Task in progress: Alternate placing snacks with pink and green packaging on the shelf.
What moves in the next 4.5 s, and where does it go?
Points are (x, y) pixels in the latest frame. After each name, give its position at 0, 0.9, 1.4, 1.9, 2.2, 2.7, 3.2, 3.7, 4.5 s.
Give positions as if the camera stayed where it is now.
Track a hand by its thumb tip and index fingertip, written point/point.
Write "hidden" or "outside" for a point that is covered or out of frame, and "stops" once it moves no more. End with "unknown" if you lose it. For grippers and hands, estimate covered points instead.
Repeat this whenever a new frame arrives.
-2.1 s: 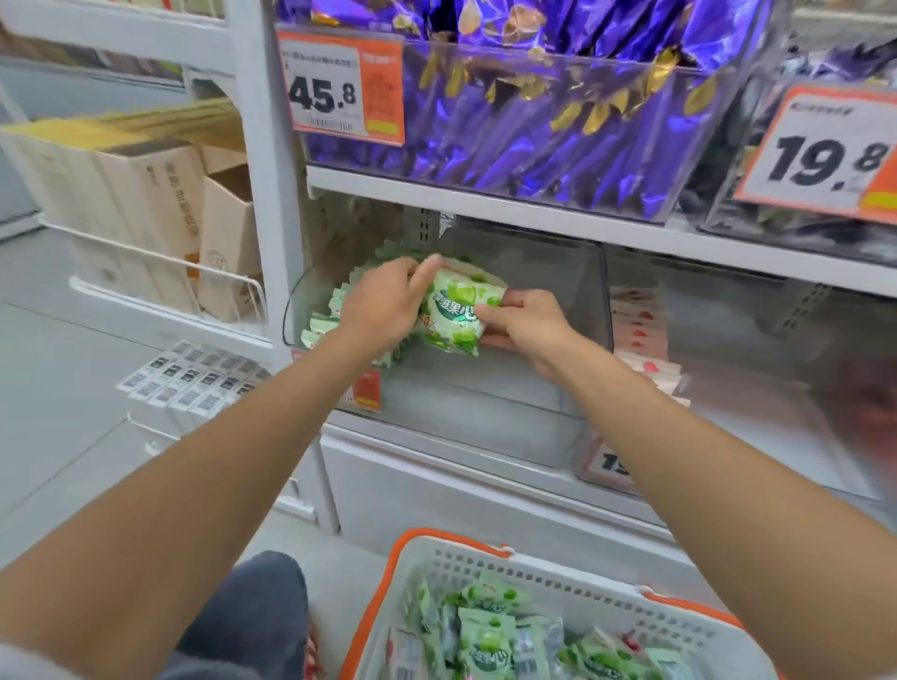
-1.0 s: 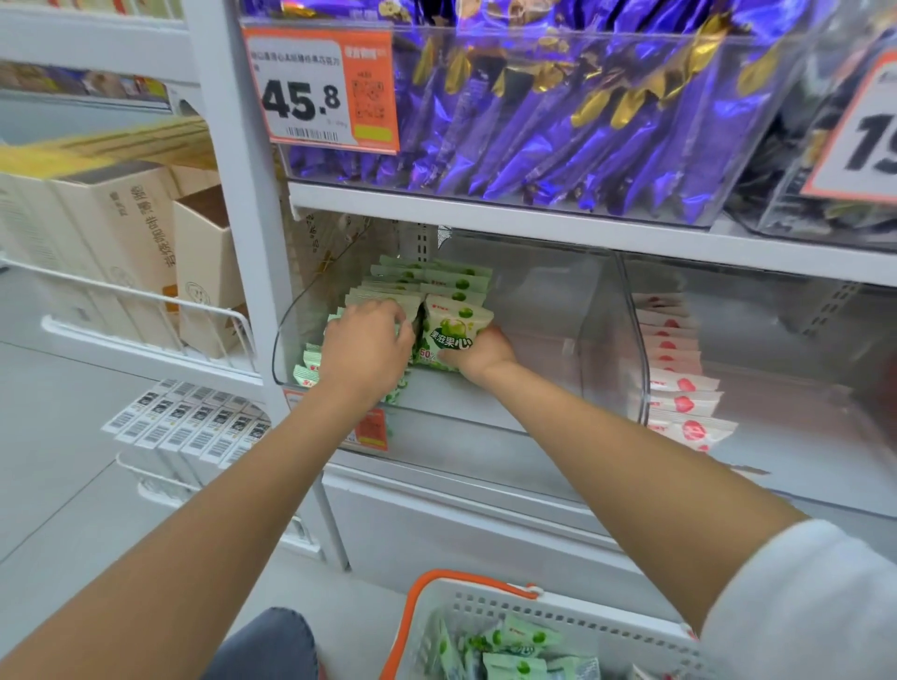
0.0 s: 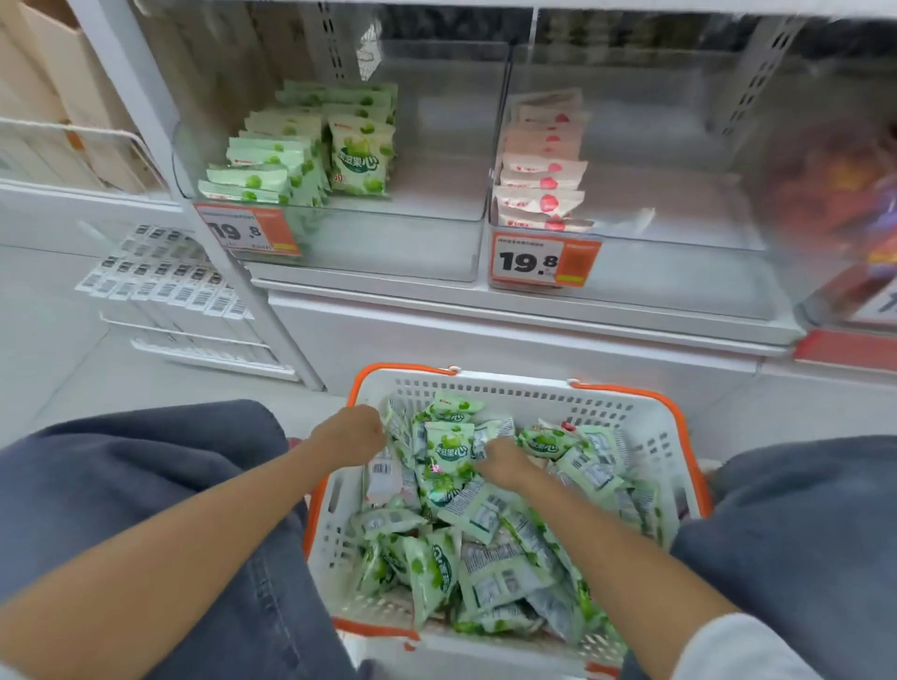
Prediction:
green snack packet: (448, 447) (413, 311) (368, 138) (355, 177) (356, 176) (354, 171) stops
green snack packet: (397, 428) (397, 428) (397, 428) (397, 428) (397, 428) (397, 428) (397, 428) (397, 428) (435, 351)
left hand: (373, 436)/(370, 446) (388, 281)/(373, 337) (273, 98)/(275, 147) (272, 140)/(278, 176) (273, 139)/(279, 176) (273, 141)/(281, 176) (332, 188)/(332, 213) (376, 456)/(382, 427) (421, 296)/(411, 314)
right hand: (477, 467)/(484, 472) (423, 318)/(425, 310) (369, 155)/(377, 146) (353, 178)/(378, 159) (357, 176)/(381, 152) (350, 178)/(369, 171) (399, 195)/(397, 191) (495, 464)/(492, 467) (442, 356)/(446, 355)

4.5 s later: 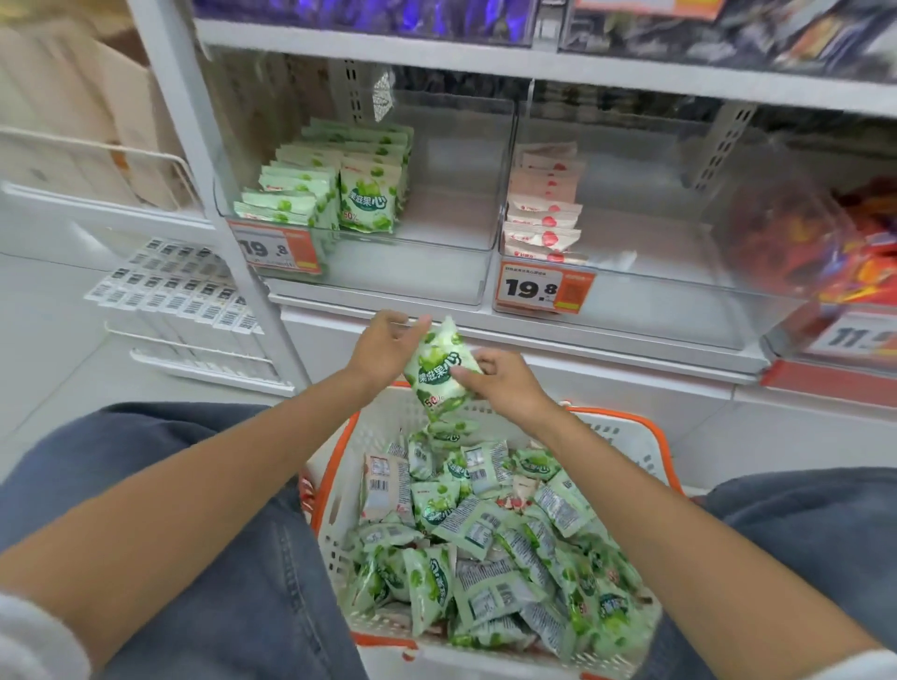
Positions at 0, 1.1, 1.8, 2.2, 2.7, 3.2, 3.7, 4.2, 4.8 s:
green snack packet: (440, 369) (373, 209) (365, 209) stops
pink snack packet: (384, 487) (384, 487) (384, 487) (384, 487) (384, 487) (449, 425) (508, 330) (568, 214) (599, 212)
left hand: (432, 316)/(420, 333) (303, 174)/(297, 207) (312, 184)/(309, 205) (397, 326)/(394, 337) (360, 495)/(393, 477) (456, 395)/(432, 415) (511, 338)/(497, 332) (589, 206)/(573, 195) (542, 253)/(537, 244)
right hand: (449, 372)/(453, 372) (369, 223)/(385, 218) (379, 222)/(394, 217) (443, 329)/(440, 327) (485, 484)/(478, 484) (468, 425)/(474, 400) (543, 342)/(536, 331) (583, 238)/(585, 210) (603, 226)/(610, 204)

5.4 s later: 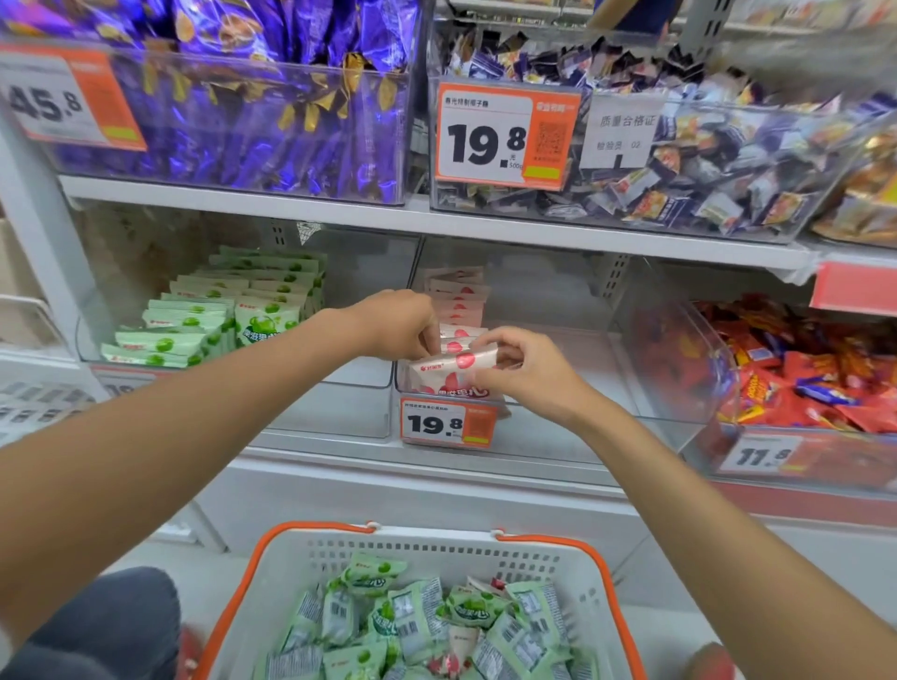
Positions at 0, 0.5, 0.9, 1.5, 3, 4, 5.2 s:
pink snack packet: (454, 373) (444, 382) (460, 388) (445, 392) stops
green snack packet: (409, 673) (409, 673) (409, 673) (409, 673) (409, 673) hidden (269, 345)
left hand: (430, 358)/(438, 360) (435, 360)/(439, 359) (474, 383)/(465, 378) (439, 351)/(440, 335) (427, 445)/(426, 455) (342, 599)/(345, 609) (169, 319)/(174, 346)
right hand: (464, 377)/(468, 359) (462, 394)/(470, 395) (474, 379)/(472, 383) (480, 325)/(482, 350) (458, 442)/(461, 447) (382, 658)/(388, 675) (252, 361)/(297, 342)

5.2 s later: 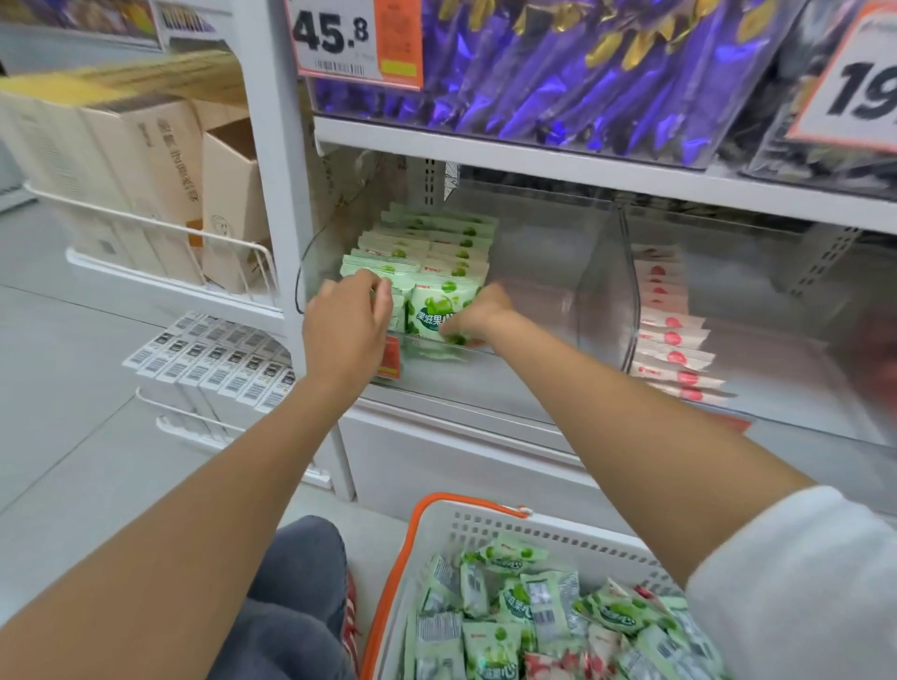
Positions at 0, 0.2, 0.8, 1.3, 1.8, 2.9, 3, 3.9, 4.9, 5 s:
green snack packet: outside outside outside outside outside (513, 397) (496, 342) (442, 323) stops
left hand: (380, 278)/(377, 306) (379, 280)/(377, 303) (381, 282)/(378, 303) (460, 339)/(457, 338) outside/(464, 636) (506, 357)/(487, 362) (496, 295)/(468, 309) (419, 295)/(413, 278) outside outside/(466, 678)
right hand: (433, 327)/(471, 311) (441, 330)/(475, 317) (440, 324)/(472, 318) (513, 325)/(510, 313) outside (518, 416)/(521, 393) (499, 364)/(503, 344) (446, 330)/(475, 314) outside outside

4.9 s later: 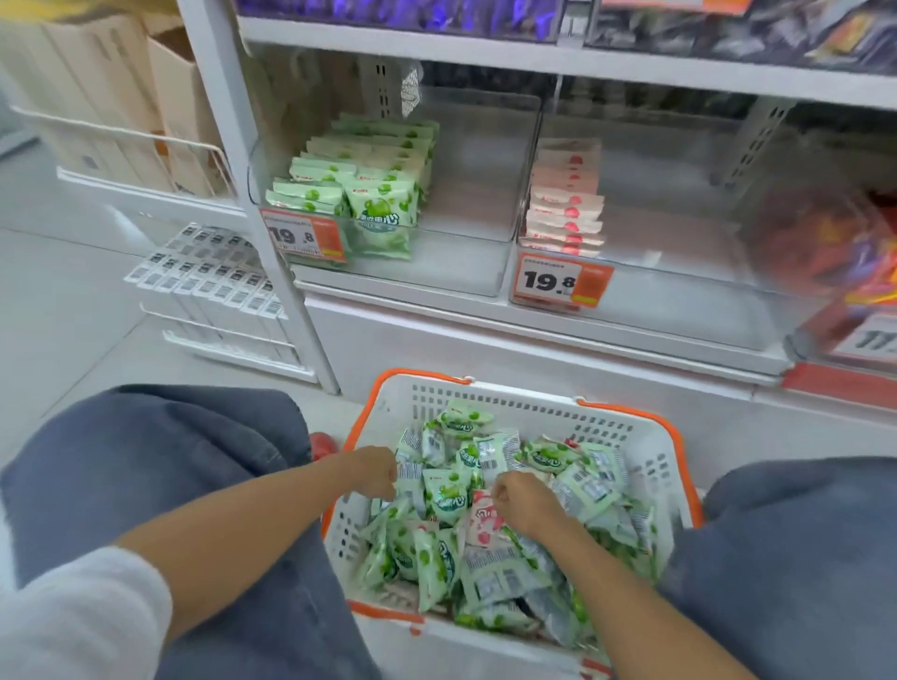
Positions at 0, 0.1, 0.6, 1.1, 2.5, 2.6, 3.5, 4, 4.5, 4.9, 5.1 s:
green snack packet: (436, 565) (436, 565) (436, 565) (435, 561) (384, 213) (381, 213) (379, 215) (375, 226) stops
green snack packet: (404, 547) (404, 547) (404, 547) (404, 547) (404, 547) (404, 547) (404, 547) (404, 547) (420, 558) (460, 409) (445, 323)
left hand: (390, 498)/(389, 493) (391, 534)/(417, 497) (437, 554)/(414, 544) (432, 541)/(415, 516) (369, 191)/(358, 186) (360, 192)/(352, 178) (353, 183)/(357, 188) (394, 450)/(395, 455) (416, 535)/(408, 529) (458, 377)/(451, 375) (434, 279)/(411, 313)
right hand: (494, 499)/(491, 504) (494, 500)/(489, 506) (493, 493)/(487, 499) (473, 489)/(466, 492) (381, 223)/(410, 215) (382, 222)/(412, 210) (402, 211)/(409, 187) (491, 487)/(484, 493) (484, 494)/(477, 499) (460, 416)/(463, 414) (445, 331)/(447, 320)

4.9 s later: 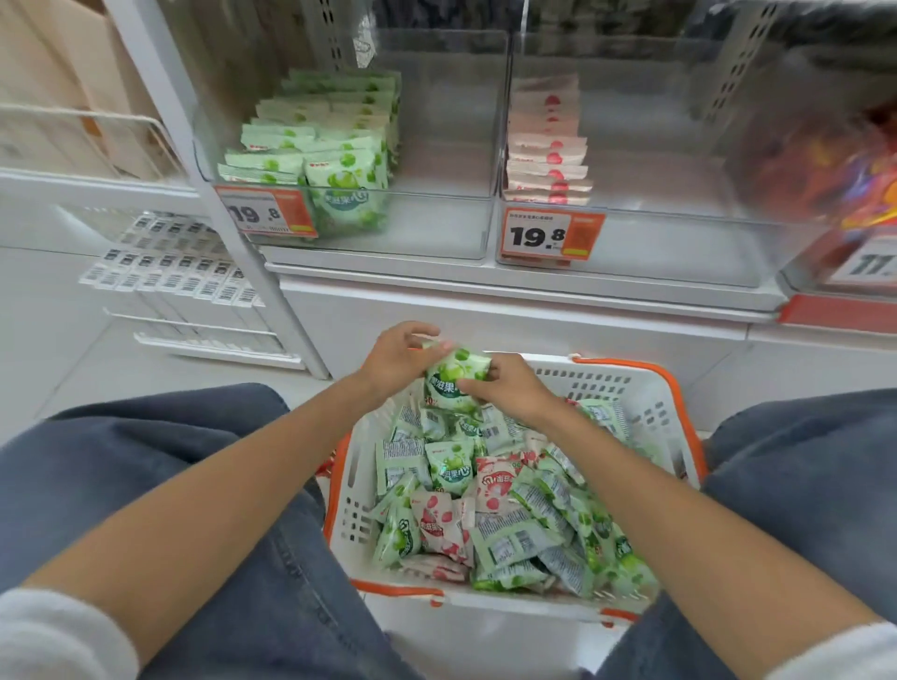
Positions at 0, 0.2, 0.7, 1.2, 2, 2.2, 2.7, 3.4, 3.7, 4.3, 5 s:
green snack packet: (455, 380) (434, 294) (351, 142) (345, 208) (336, 202) (336, 202) (336, 202) (336, 202) (336, 202) hidden hidden
green snack packet: (397, 495) (397, 495) (397, 495) (397, 495) (397, 495) (397, 495) (422, 450) (379, 225) (325, 124) (340, 192) (341, 201)
left hand: (451, 348)/(444, 346) (415, 246)/(395, 285) (310, 80)/(304, 131) (317, 160)/(316, 163) (406, 421)/(408, 421) (386, 483)/(385, 471) (419, 436)/(415, 444) (357, 203)/(344, 253) (273, 84)/(282, 104) (336, 161)/(335, 162) (342, 176)/(301, 211)
right hand: (458, 387)/(460, 385) (433, 300)/(434, 289) (347, 148)/(369, 143) (360, 201)/(358, 197) (481, 436)/(474, 438) (492, 452)/(485, 458) (471, 436)/(461, 414) (378, 238)/(382, 227) (330, 126)/(350, 105) (372, 170)/(356, 179) (360, 165)/(355, 171)

